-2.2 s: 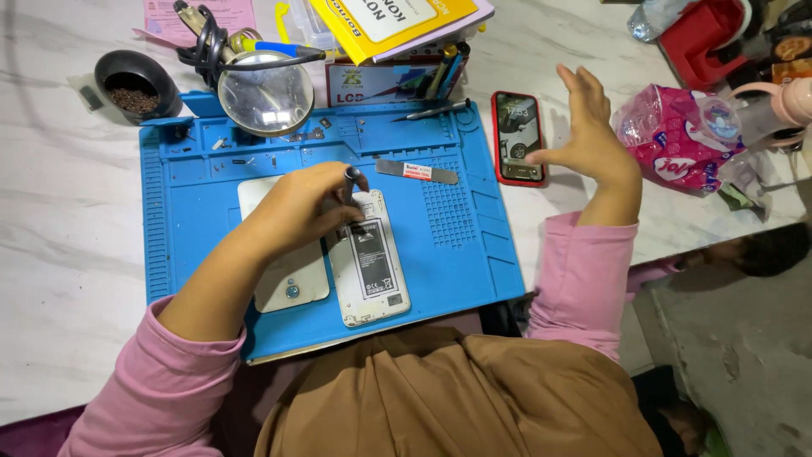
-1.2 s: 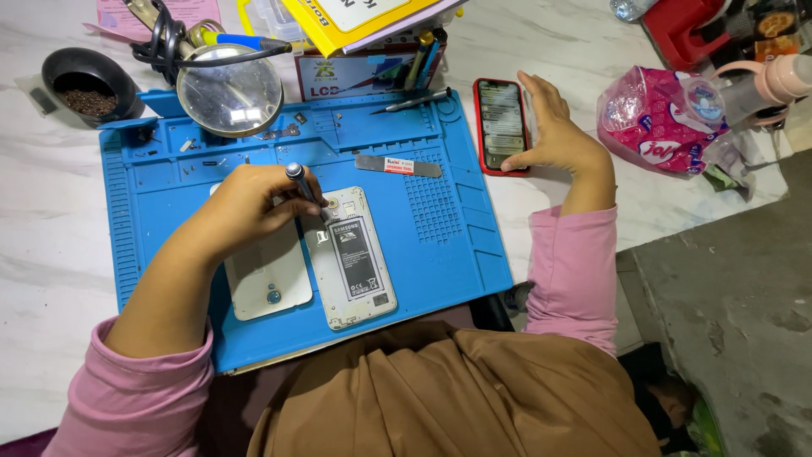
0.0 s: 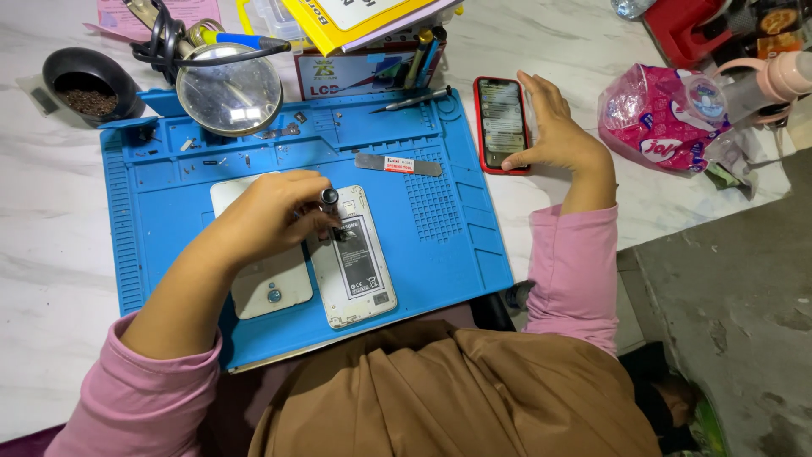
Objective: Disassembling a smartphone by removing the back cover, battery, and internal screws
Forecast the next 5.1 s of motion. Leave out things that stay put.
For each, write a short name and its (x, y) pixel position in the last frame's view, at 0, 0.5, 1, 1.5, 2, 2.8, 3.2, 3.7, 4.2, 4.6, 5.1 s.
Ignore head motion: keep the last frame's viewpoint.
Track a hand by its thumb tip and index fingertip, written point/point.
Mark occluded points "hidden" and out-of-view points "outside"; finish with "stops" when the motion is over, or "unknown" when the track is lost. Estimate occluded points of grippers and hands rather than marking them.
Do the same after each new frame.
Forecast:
small dark precision screwdriver with silver cap: (330, 211) (314, 205) (306, 194) (320, 202) (309, 195) (309, 194) (310, 188) (308, 187) (303, 183) (307, 187) (321, 186)
left hand: (334, 222)/(317, 219) (326, 221)/(329, 221) (305, 206)/(321, 214) (318, 214)/(308, 219) (322, 213)/(320, 208) (326, 218)/(327, 215) (318, 199)/(320, 199) (321, 200)/(313, 193) (316, 201)/(316, 193) (322, 204)/(317, 199) (336, 208)/(323, 202)
right hand: (504, 171)/(519, 72) (504, 171)/(521, 71) (522, 114)/(542, 57) (491, 135)/(530, 59) (504, 139)/(541, 59) (520, 126)/(551, 60) (531, 106)/(511, 90) (529, 109)/(507, 93) (538, 106)/(512, 92) (535, 112)/(507, 106) (545, 88)/(530, 65)

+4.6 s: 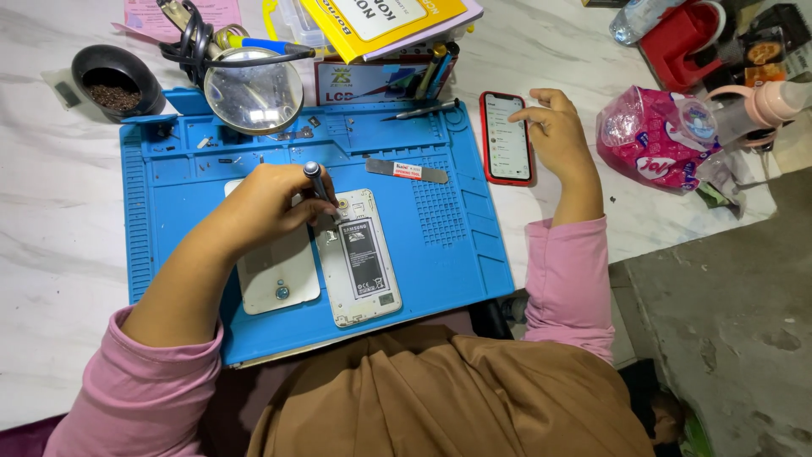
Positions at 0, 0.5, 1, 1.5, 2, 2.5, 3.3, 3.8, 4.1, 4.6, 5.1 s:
small dark precision screwdriver with silver cap: (321, 189) (334, 189) (354, 215) (356, 225) (357, 223) (355, 219) (355, 217) stops
left hand: (334, 206)/(330, 201) (347, 211)/(335, 204) (353, 224)/(344, 219) (350, 233)/(350, 225) (356, 233)/(350, 228) (358, 234)/(343, 218) (354, 225)/(355, 221) (353, 225)/(356, 220) (353, 224)/(356, 220) (353, 227)/(349, 218) (353, 225)/(349, 218)
right hand: (538, 128)/(511, 121) (549, 106)/(535, 83) (363, 220)/(352, 204) (376, 231)/(357, 223) (379, 229)/(360, 222) (380, 225)/(357, 219) (386, 216)/(358, 215) (386, 216)/(356, 214) (384, 218)/(356, 216) (513, 174)/(554, 73) (529, 133)/(572, 63)

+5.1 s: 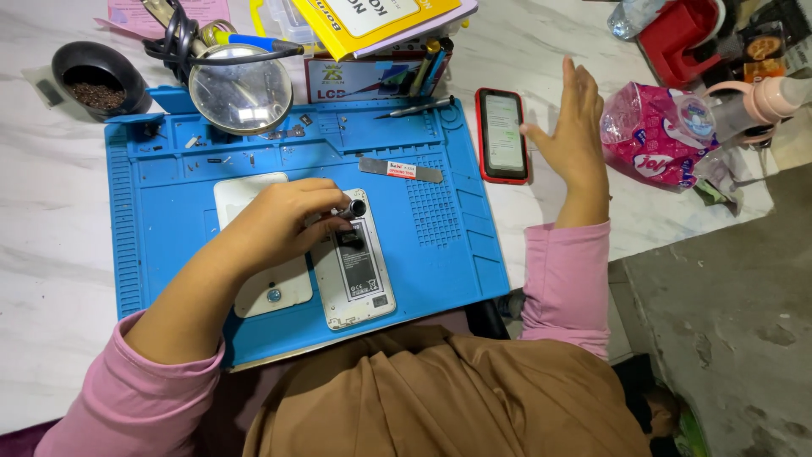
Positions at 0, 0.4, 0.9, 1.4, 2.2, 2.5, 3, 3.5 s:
small dark precision screwdriver with silver cap: (349, 211) (344, 204) (327, 197) (314, 207) (320, 219) stops
left hand: (345, 223)/(341, 217) (344, 223)/(332, 216) (335, 222)/(323, 207) (312, 219)/(304, 214) (310, 215)/(301, 212) (281, 142)/(286, 144) (269, 141)/(286, 148) (314, 215)/(313, 208)
right hand: (525, 128)/(569, 56) (391, 200)/(394, 160) (314, 207)/(317, 186) (319, 217)/(319, 198) (319, 224)/(310, 205) (315, 226)/(302, 201) (320, 220)/(303, 196) (323, 224)/(309, 210)

